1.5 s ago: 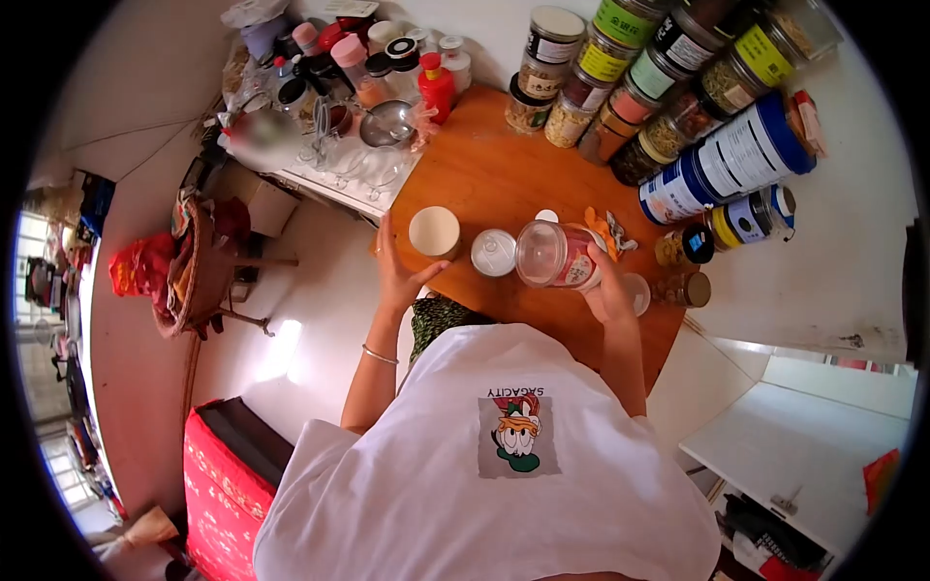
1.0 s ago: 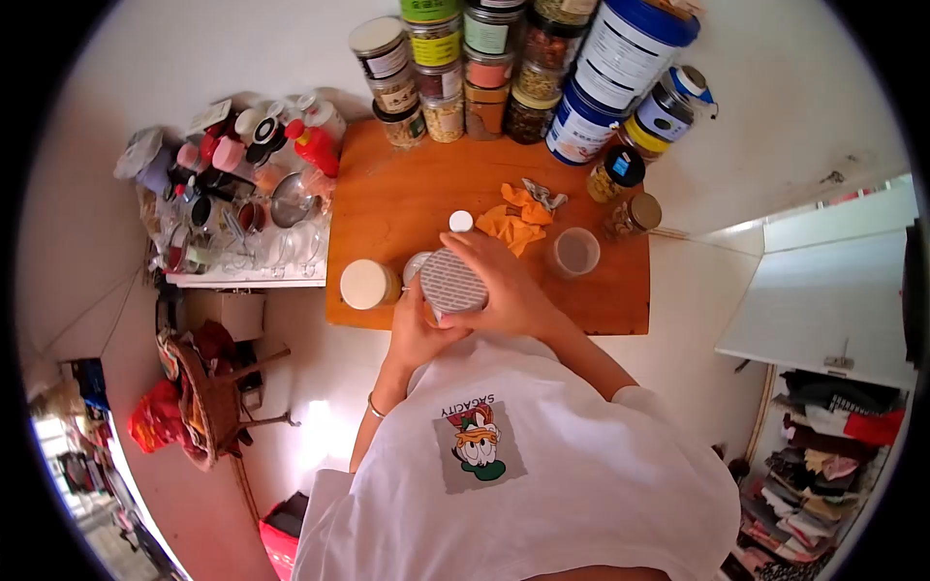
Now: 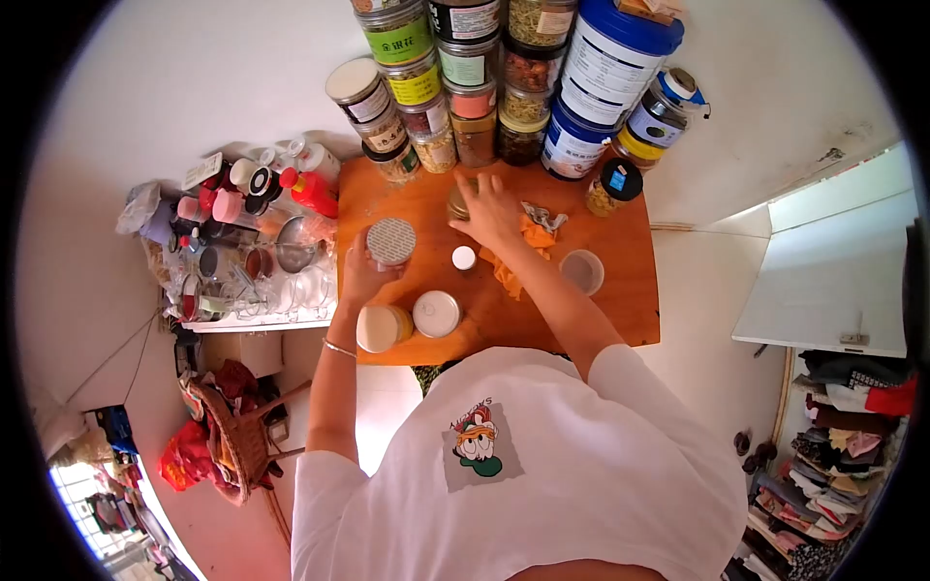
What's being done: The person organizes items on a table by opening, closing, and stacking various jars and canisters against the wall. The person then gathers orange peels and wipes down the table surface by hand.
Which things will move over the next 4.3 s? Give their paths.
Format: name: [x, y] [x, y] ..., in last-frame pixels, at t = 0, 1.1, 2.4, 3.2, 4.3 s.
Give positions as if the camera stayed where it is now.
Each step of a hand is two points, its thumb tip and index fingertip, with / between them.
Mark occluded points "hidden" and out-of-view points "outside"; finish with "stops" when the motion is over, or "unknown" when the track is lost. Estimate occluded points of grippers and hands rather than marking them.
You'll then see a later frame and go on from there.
orange-yellow-label canister with cream lid: [382, 328] [382, 328] [337, 65] stops
lime-label canister with pull-tab lid: [436, 314] [436, 314] [436, 314] [429, 280] outside
black-lidded jar with blue sticker: [613, 187] [510, 194] [516, 187] stops
left hand: [404, 265]/[375, 227] [381, 357]/[369, 312] [370, 88]/[331, 65] [440, 324]/[434, 268] [337, 22]/[298, 7]
right hand: [455, 221]/[465, 170] [495, 201]/[518, 151] [450, 290]/[445, 269] [429, 278]/[425, 221] [546, 277]/[575, 233]

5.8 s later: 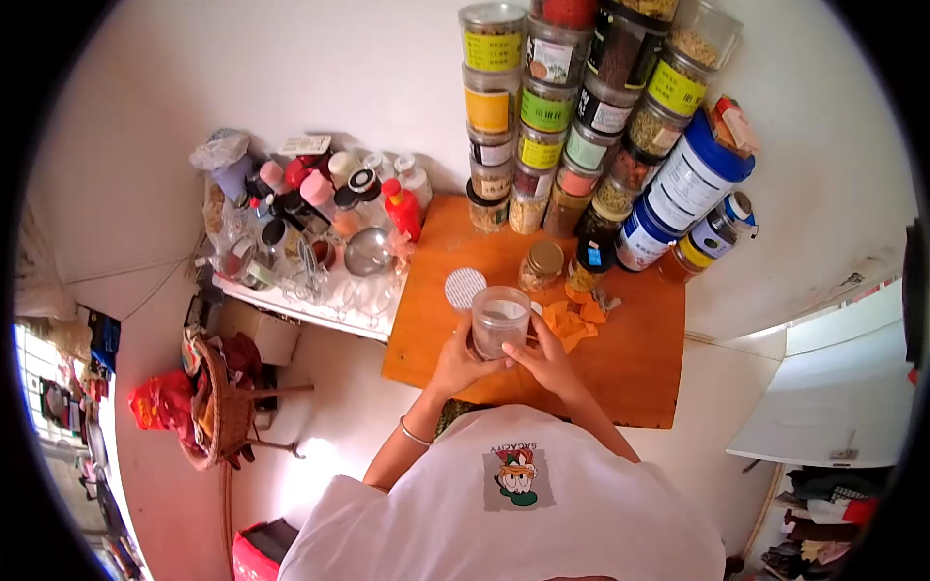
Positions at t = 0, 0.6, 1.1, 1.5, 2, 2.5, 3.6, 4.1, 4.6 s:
red-label canister with patterned lid: [464, 288] [464, 288] [464, 288] [458, 288] [449, 158] outside outside outside hidden
clear canister of brown powder: [500, 322] outside [487, 13] [489, 2] outside stops
left hand: [511, 359]/[490, 311] [501, 7]/outside [516, 15]/outside [479, 52]/[436, 13] [445, 210]/[455, 152] outside outside outside [465, 183]/[445, 155]
right hand: [507, 343]/[517, 307] [480, 324]/[489, 297] [482, 333]/[490, 311] [451, 308]/[462, 266] [437, 179]/[481, 101] [495, 140]/[536, 84] [529, 256]/[536, 232] [532, 273]/[533, 253] [549, 290]/[559, 272]

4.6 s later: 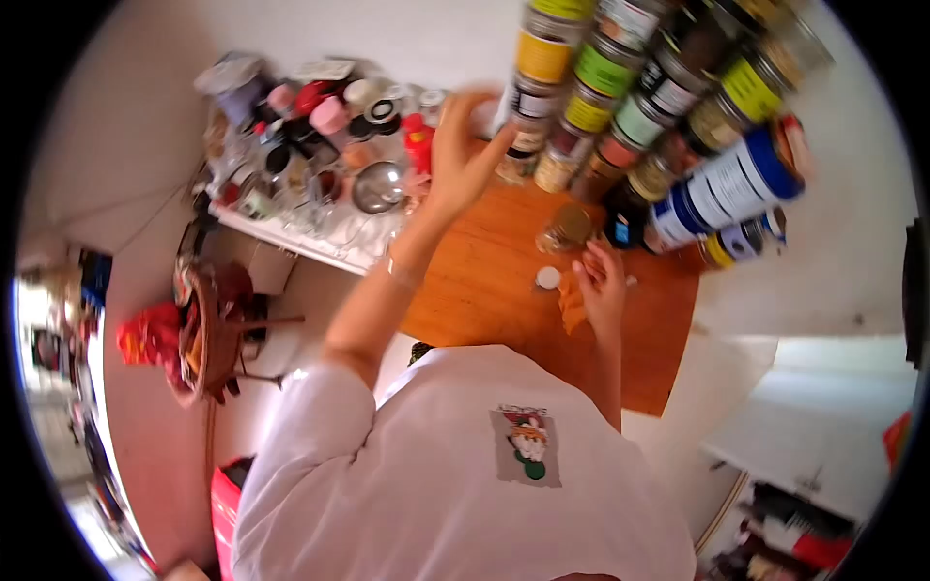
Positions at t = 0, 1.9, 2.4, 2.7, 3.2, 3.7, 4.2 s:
glass jar with gold lid: [565, 229] hidden hidden hidden [463, 270] [485, 278] [487, 289]
small bottle with white cap: [546, 279] [546, 279] [546, 279] [546, 279] [548, 280] [819, 140] hidden

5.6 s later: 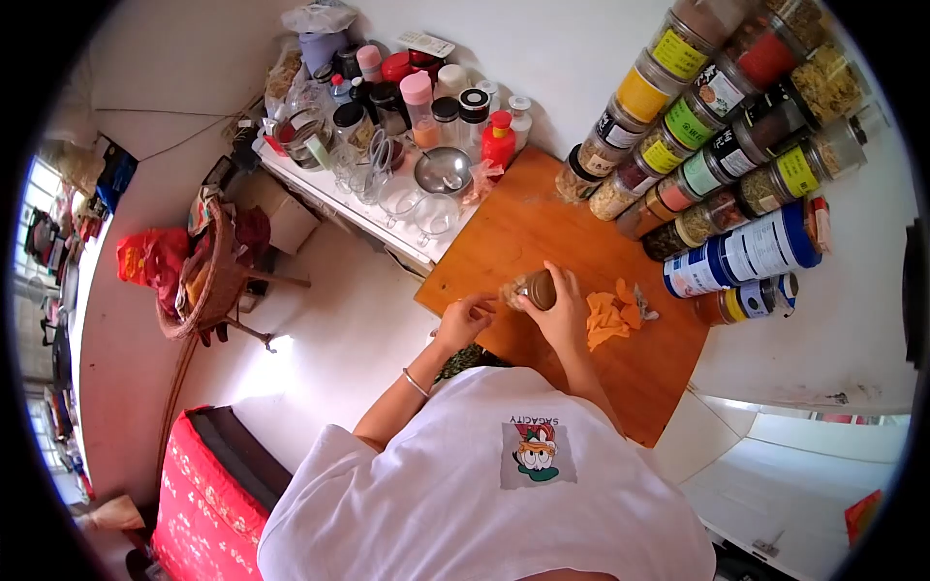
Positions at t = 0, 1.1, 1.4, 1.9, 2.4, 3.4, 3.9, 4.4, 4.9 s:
glass jar with gold lid: [530, 292] [518, 292] [520, 294] [522, 290] [535, 207] [548, 159] stops
large clear jar with black lid: [355, 125] [355, 125] [355, 125] [355, 125] [355, 125] [362, 76] [567, 96] [569, 110] [565, 110]
left hand: [495, 313]/[495, 303] [479, 299]/[465, 311] [475, 292]/[466, 310] [426, 224]/[428, 236] [356, 128]/[336, 115] [368, 81]/[352, 51] [579, 101]/[564, 58] [569, 145]/[545, 95] [578, 327]/[595, 312]
right hand: [525, 299]/[546, 263] [507, 308]/[534, 259] [505, 306]/[536, 261] [515, 305]/[540, 262] [532, 211]/[553, 176] [552, 271]/[565, 254] [571, 343]/[584, 332] [579, 363]/[591, 355] [623, 303]/[635, 288]

